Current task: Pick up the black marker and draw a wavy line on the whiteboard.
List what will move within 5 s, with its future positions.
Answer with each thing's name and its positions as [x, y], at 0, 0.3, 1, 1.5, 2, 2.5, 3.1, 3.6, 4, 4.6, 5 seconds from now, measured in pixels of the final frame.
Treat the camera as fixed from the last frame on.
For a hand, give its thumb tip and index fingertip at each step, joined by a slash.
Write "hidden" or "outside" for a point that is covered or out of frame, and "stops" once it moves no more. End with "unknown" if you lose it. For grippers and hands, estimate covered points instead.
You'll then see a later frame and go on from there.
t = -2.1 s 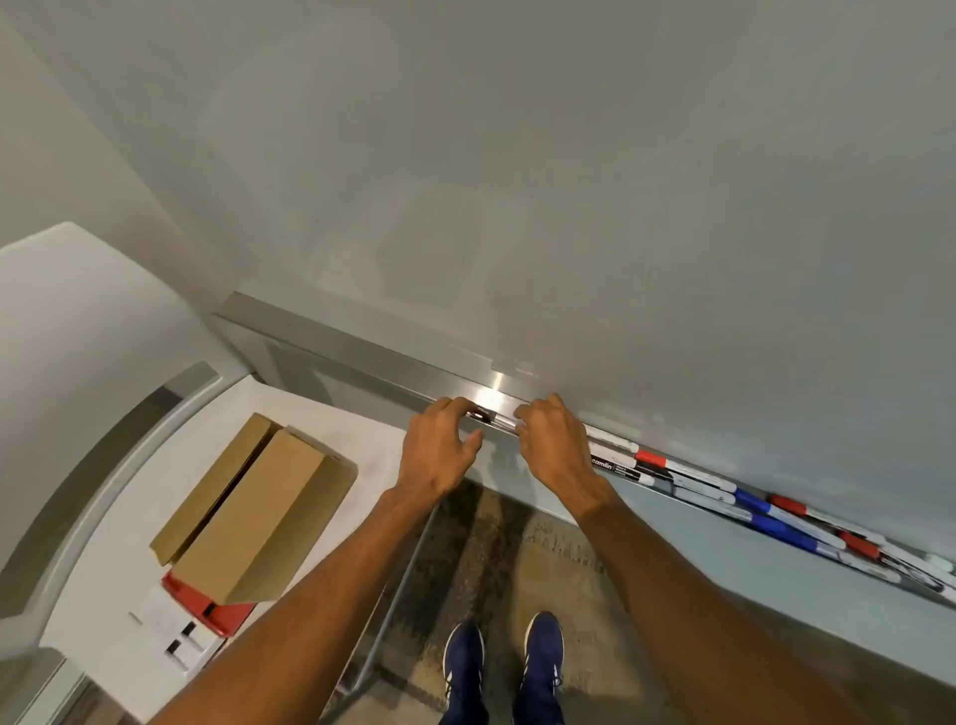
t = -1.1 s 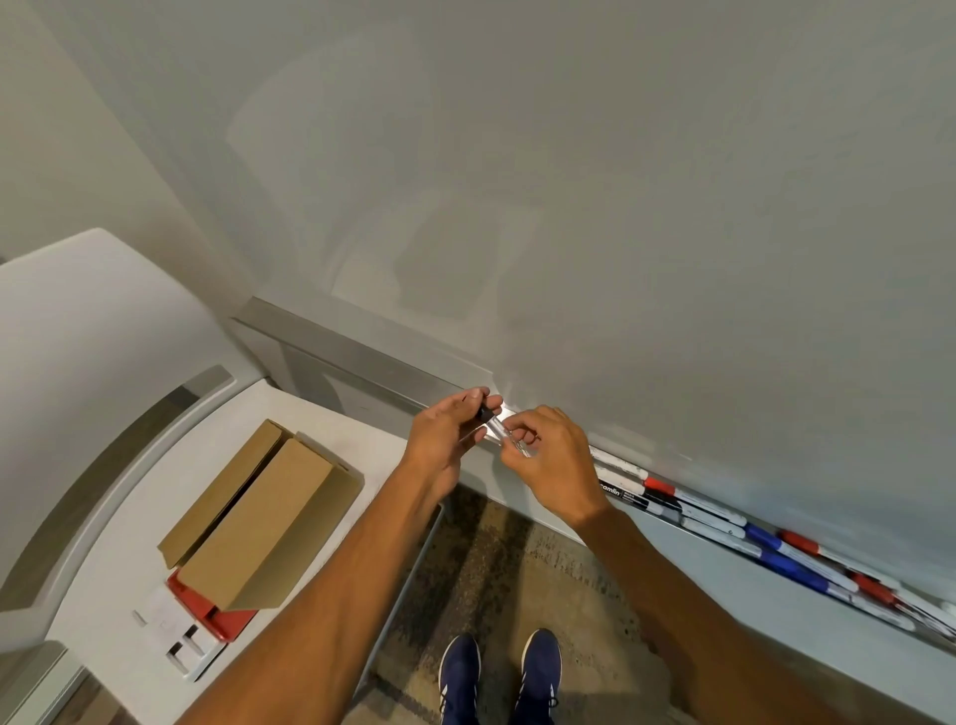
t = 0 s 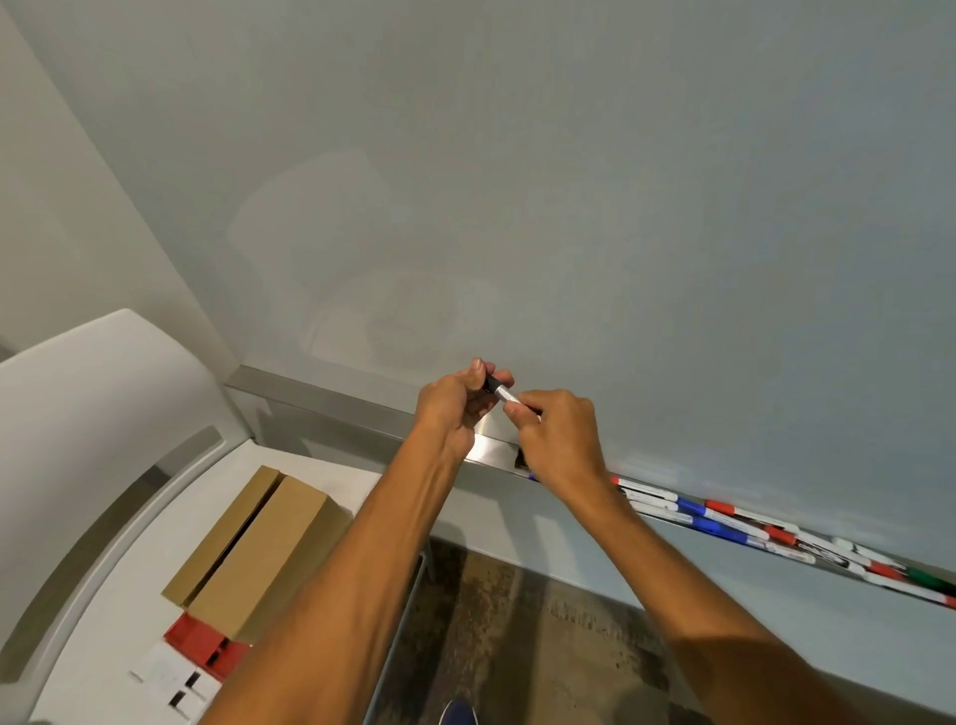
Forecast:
black marker with silver-white barrel: [509, 398] [526, 413] [744, 264] outside outside outside outside outside outside outside outside
black marker cap: [490, 383] [465, 384] [570, 134] outside outside outside outside outside outside outside outside
left hand: [482, 365]/[492, 372] [458, 368]/[471, 372] [614, 112]/[593, 107] outside outside outside outside outside outside outside outside
right hand: [513, 405]/[516, 430] [540, 420]/[535, 441] [743, 290]/[738, 260] outside outside outside outside outside outside outside outside

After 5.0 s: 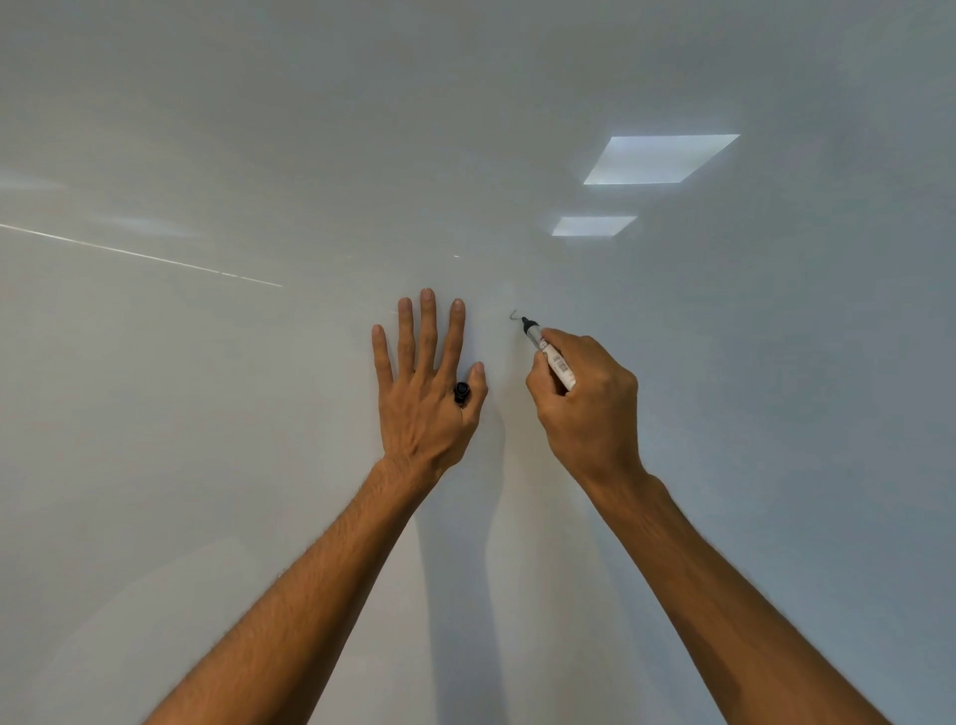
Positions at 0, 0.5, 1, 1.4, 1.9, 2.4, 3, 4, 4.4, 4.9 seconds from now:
black marker with silver-white barrel: [550, 354] [544, 426] [563, 465] [569, 487] [589, 496] [587, 494] [548, 517] [510, 533] [490, 532] [414, 649]
black marker cap: [462, 393] [461, 392] [461, 390] [462, 391] [458, 400] [426, 451] [439, 487] [438, 520] [438, 524] [357, 631]
left hand: [475, 363]/[446, 305] [475, 363]/[446, 305] [475, 362]/[446, 304] [474, 363]/[447, 304] [476, 370]/[445, 310] [441, 410]/[424, 357] [466, 451]/[462, 398] [468, 489]/[478, 447] [433, 517]/[437, 526] [346, 626]/[351, 628]
right hand: [539, 356]/[544, 333] [535, 423]/[539, 400] [550, 473]/[556, 446] [560, 494]/[565, 466] [582, 499]/[583, 473] [591, 515]/[587, 488] [556, 538]/[545, 509] [524, 538]/[511, 537] [507, 542]/[497, 538] [432, 682]/[429, 664]

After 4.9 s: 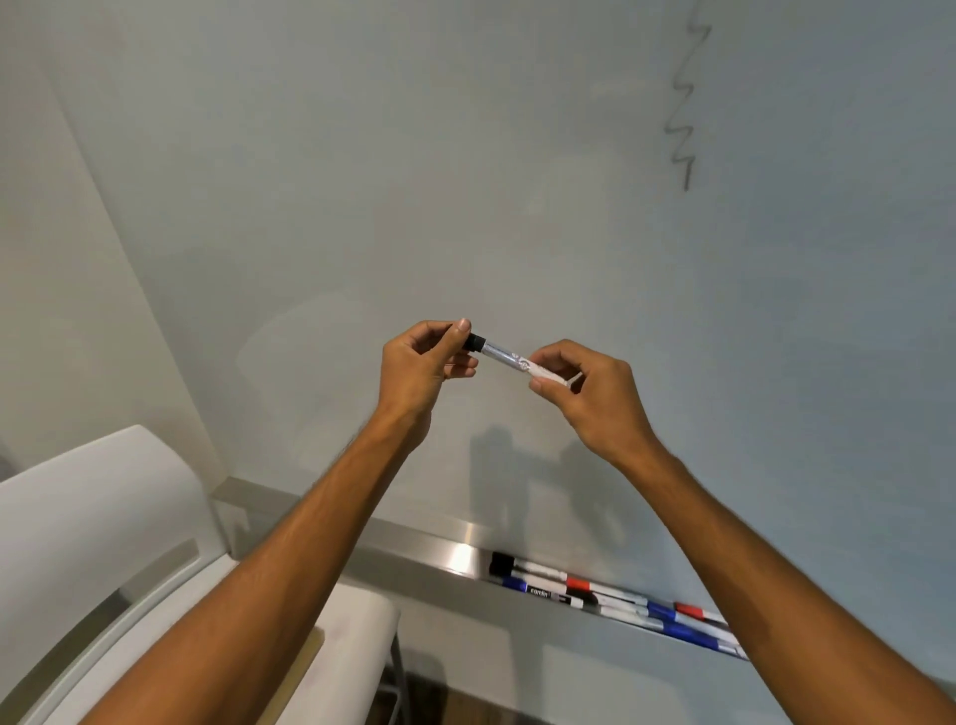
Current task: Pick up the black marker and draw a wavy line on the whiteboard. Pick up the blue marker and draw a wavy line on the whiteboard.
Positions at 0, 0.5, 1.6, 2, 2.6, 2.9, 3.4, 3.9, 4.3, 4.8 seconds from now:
black marker with silver-white barrel: [517, 362] [458, 465] [423, 561] [413, 559] [412, 555] stops
black marker cap: [469, 341] [425, 451] [387, 526] [377, 547] stops
blue marker with black label: [548, 595] [548, 595] [548, 595] [548, 595] [548, 595] [548, 595] [548, 595] [542, 595] [525, 559] [488, 481]
blue marker cap: [515, 583] [515, 583] [515, 583] [515, 583] [515, 583] [515, 583] [515, 583] [518, 586] [498, 546] [464, 466]
left hand: [463, 326]/[465, 331] [413, 438]/[407, 443] [416, 561]/[404, 522] [414, 567]/[403, 528] [428, 544]/[418, 518] [473, 557]/[464, 527] [508, 580]/[504, 550] [510, 574]/[505, 549] [498, 538]/[493, 534] [456, 453]/[466, 455]
right hand: [533, 378]/[533, 366] [474, 481]/[471, 469] [448, 572]/[440, 563] [434, 569]/[421, 547] [453, 563]/[446, 547] [516, 569]/[513, 566] [562, 604]/[561, 597] [562, 600]/[558, 579] [547, 566]/[544, 556] [488, 484]/[481, 480]

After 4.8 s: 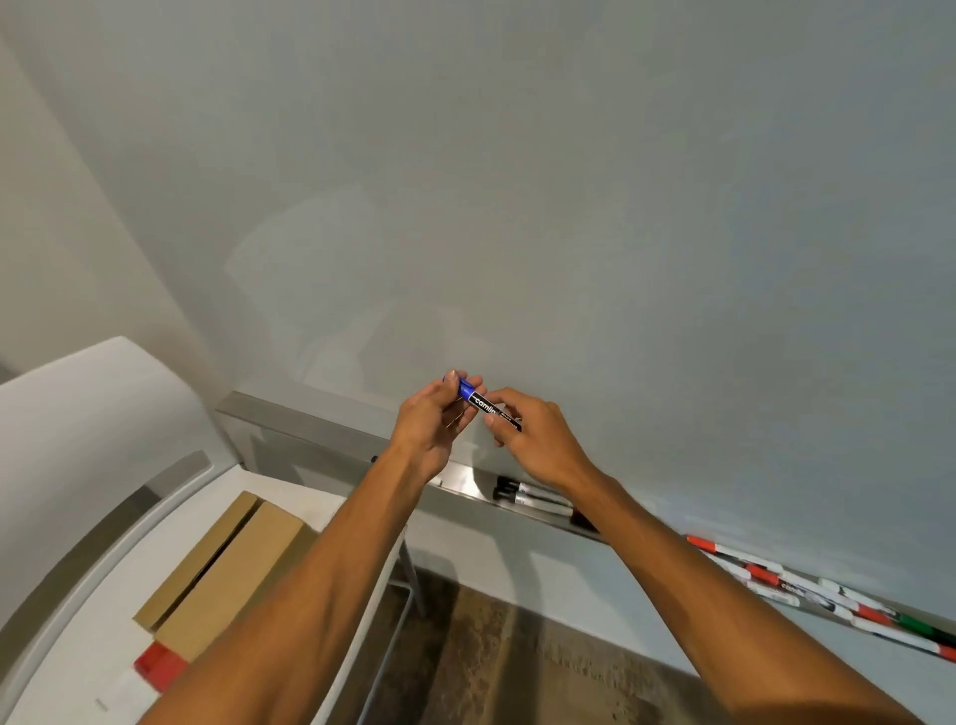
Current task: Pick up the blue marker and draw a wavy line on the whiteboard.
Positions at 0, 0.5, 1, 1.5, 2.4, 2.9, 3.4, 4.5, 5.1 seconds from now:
blue marker with black label: [490, 408] [473, 353] [516, 308] [601, 294] outside outside outside outside outside
blue marker cap: [465, 390] [446, 335] [486, 286] [460, 195] outside outside hidden hidden outside
left hand: [454, 376]/[465, 378] [439, 318]/[452, 326] [475, 272]/[492, 281] [450, 172]/[467, 185] outside outside outside outside outside
right hand: [487, 412]/[480, 407] [473, 358]/[464, 356] [523, 318]/[513, 316] [617, 299]/[608, 316] outside outside outside outside outside

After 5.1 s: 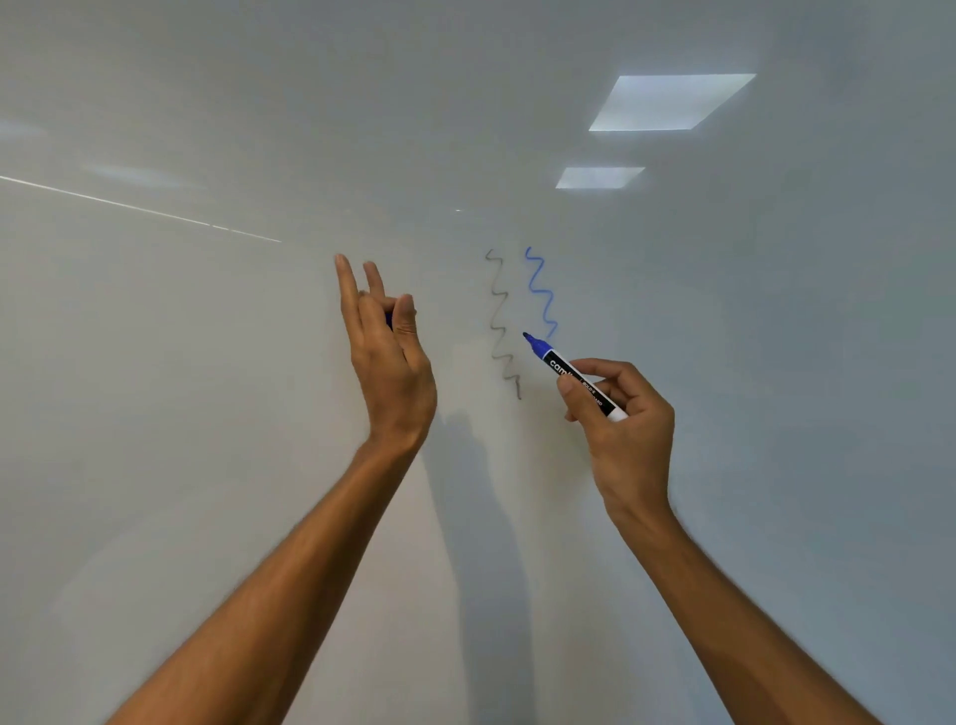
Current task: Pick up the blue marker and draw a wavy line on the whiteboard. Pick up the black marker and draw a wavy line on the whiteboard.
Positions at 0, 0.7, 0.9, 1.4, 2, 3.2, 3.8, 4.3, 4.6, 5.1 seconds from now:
blue marker with black label: [578, 378] [455, 426] [444, 430] [435, 442] [427, 494] [293, 724] outside outside outside outside
blue marker cap: [390, 315] [377, 392] [373, 404] [381, 432] [386, 491] [261, 710] outside outside stops
left hand: [407, 299]/[413, 311] [350, 355]/[362, 375] [352, 367]/[361, 386] [365, 391]/[401, 417] [369, 455]/[379, 496] [247, 678]/[248, 712] outside outside outside outside
right hand: [564, 379]/[572, 369] [444, 428]/[446, 410] [435, 432]/[436, 414] [429, 447]/[429, 427] [430, 486]/[425, 486] outside outside outside outside outside

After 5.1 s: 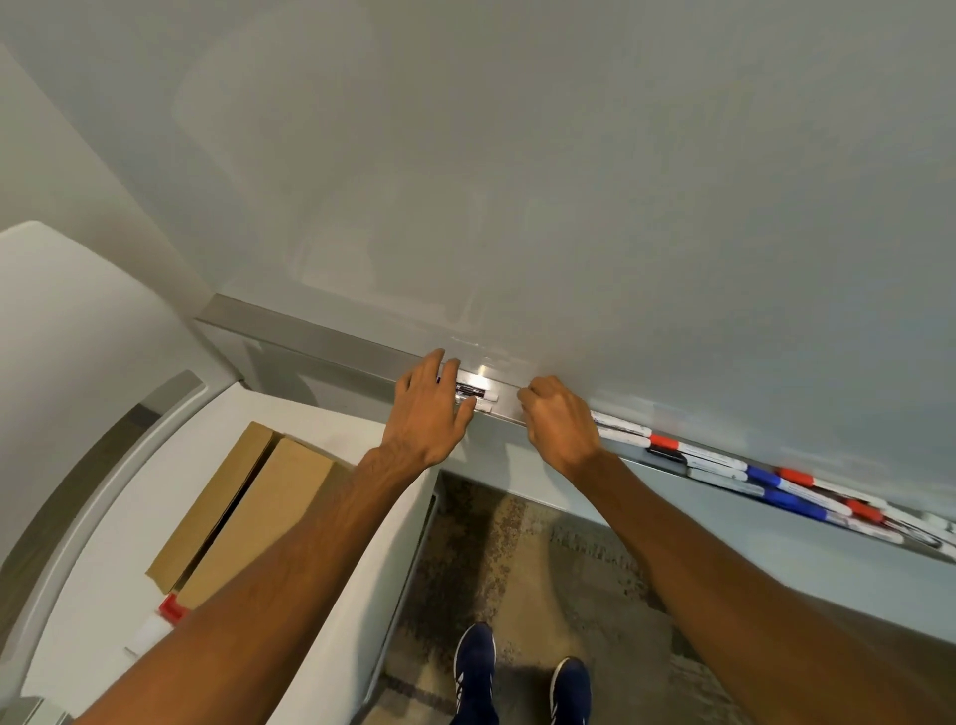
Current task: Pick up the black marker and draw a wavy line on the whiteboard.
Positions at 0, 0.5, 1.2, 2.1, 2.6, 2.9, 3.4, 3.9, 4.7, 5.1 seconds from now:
black marker with white barrel: [618, 437] [618, 437] [602, 422] [665, 307] [839, 291] outside hidden hidden hidden hidden
black marker cap: [571, 423] [571, 423] [563, 392] [603, 268] [522, 75] outside hidden hidden hidden hidden
left hand: [475, 395]/[455, 357] [558, 413]/[545, 374] [566, 395]/[559, 385] [623, 234]/[643, 253] [526, 24]/[557, 62] outside unknown
right hand: [541, 435]/[531, 417] [633, 448]/[621, 435] [604, 436]/[616, 424] [696, 323]/[690, 369] [858, 303]/[822, 339] outside unknown

